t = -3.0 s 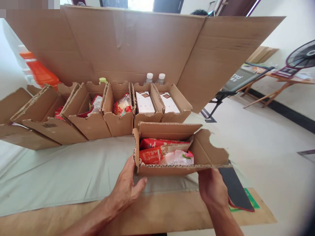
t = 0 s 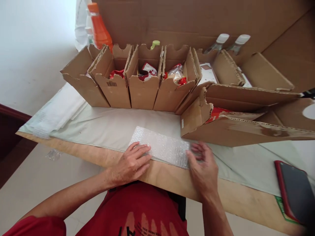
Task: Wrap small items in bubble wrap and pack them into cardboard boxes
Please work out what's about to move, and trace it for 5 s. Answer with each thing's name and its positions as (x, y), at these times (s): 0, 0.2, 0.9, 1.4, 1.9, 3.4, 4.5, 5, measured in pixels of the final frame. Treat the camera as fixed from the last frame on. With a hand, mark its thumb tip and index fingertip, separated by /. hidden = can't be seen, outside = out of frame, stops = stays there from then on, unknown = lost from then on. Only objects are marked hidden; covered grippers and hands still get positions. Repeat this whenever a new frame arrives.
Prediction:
bubble wrap sheet: (160, 147) (163, 146) (165, 147) (160, 154) (168, 145) (162, 141) (161, 144) (215, 173)
left hand: (146, 160)/(151, 156) (147, 149)/(153, 147) (139, 141)/(142, 135) (141, 137)/(144, 135) (165, 124)/(174, 117) (151, 149)/(156, 142) (153, 152)/(154, 145) (193, 165)/(200, 153)
right hand: (189, 150)/(197, 141) (191, 152)/(190, 144) (201, 159)/(200, 155) (185, 164)/(182, 158) (179, 172)/(172, 161) (172, 152)/(168, 146) (166, 150)/(163, 148) (215, 172)/(211, 172)

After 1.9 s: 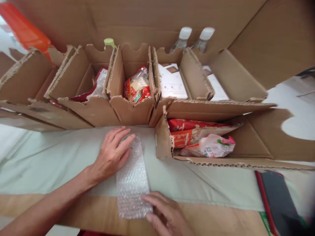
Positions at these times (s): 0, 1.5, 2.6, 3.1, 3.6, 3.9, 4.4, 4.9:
cardboard box with red and pink snack packets: (221, 136) (221, 136) (221, 136) (221, 136) (221, 136) (221, 136) (221, 136) (202, 164)
bubble wrap sheet: (132, 178) (119, 180) (118, 184) outside (182, 178) (185, 148) (173, 207) (173, 207)
left hand: (128, 148)/(136, 139) (112, 186)/(118, 176) (110, 196)/(114, 182) (151, 226)/(157, 211) (171, 173)/(193, 179) (170, 170)/(192, 175) (158, 168)/(152, 138) (157, 186)/(149, 157)
right hand: (148, 215)/(139, 199) (135, 190)/(131, 181) (126, 190)/(125, 184) outside unknown

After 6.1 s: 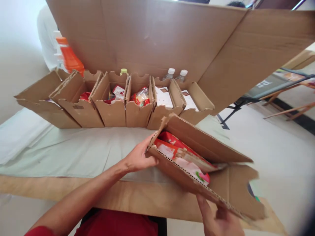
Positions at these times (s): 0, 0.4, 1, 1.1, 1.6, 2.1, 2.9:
cardboard box with red and pink snack packets: (194, 167) (230, 188) (234, 139) (228, 128) (220, 115) (217, 114) (217, 114)
cardboard box with white carton: (193, 104) (193, 104) (193, 104) (193, 104) (193, 104) (194, 107) (231, 189)
left hand: (156, 159)/(162, 139) (183, 149)/(193, 135) (205, 171)/(203, 159) (201, 179)/(202, 168) (201, 185)/(203, 184) (194, 183)/(195, 179) (181, 170)/(182, 147)

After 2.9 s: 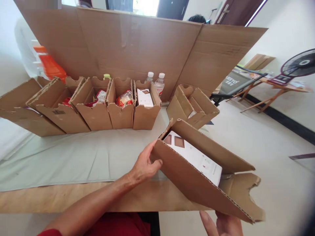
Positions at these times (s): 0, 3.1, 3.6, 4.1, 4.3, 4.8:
cardboard box with white carton: (199, 169) (136, 122) stops
long bubble wrap sheet: hidden outside (57, 195) (63, 180) (74, 173) (114, 166)
left hand: (160, 160)/(161, 141) outside (29, 231)/(39, 232) (15, 198)/(24, 200) (21, 175)/(28, 175) (87, 172)/(94, 168)
right hand: (201, 205)/(215, 192) (85, 201)/(87, 186) (85, 174)/(87, 163) (81, 176)/(82, 171) (106, 164)/(106, 158) (141, 155)/(141, 152)

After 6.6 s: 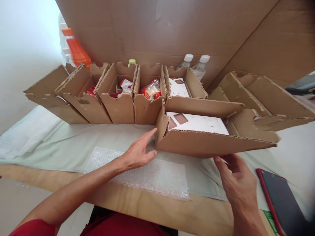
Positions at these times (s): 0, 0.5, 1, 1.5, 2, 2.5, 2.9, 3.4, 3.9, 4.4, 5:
long bubble wrap sheet: (140, 173) (137, 177) (136, 192) (134, 177) (135, 162) (130, 162) (129, 159) (128, 157) (130, 160) (128, 170) (189, 188)
left hand: (153, 150)/(159, 128) (97, 155)/(99, 151) (136, 124)/(137, 126) (98, 212)/(120, 168) (125, 174)/(129, 157) (121, 187)/(128, 173) (123, 177)/(125, 167) (122, 163)/(126, 155) (126, 160)/(128, 149) (124, 178)/(127, 165) (144, 179)/(142, 144)
right hand: (216, 156)/(220, 149) (176, 169)/(175, 169) (157, 233)/(151, 205) (156, 204)/(144, 202) (155, 202)/(151, 188) (144, 185)/(137, 181) (144, 184)/(138, 181) (140, 175)/(136, 166) (140, 171)/(138, 160) (139, 177)/(134, 171) (204, 198)/(200, 186)

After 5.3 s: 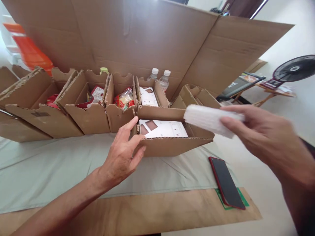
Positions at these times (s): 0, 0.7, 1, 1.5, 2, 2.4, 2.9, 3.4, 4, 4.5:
cardboard box with white carton: (170, 133) (170, 133) (170, 133) (170, 136) (96, 139) (118, 158) (102, 160) (195, 177) (200, 154) (181, 115)
long bubble wrap sheet: (211, 120) (191, 129) (204, 136) (145, 165) (145, 165) (145, 165) (145, 165) (145, 165) (145, 165) hidden
left hand: (141, 144)/(148, 138) (142, 147)/(148, 135) (145, 153)/(148, 129) (152, 150)/(143, 128) (80, 171)/(68, 146) (92, 183)/(88, 160) (76, 189)/(75, 169) (147, 164)/(148, 150) (175, 168)/(170, 148) (173, 168)/(168, 151)
right hand: (222, 118)/(222, 115) (193, 126)/(185, 124) (193, 128)/(190, 135) (191, 151)/(189, 140) (142, 161)/(142, 145) (149, 189)/(153, 170) (146, 193)/(146, 136) (203, 208)/(215, 184) (194, 184)/(201, 182) (178, 139)/(183, 142)

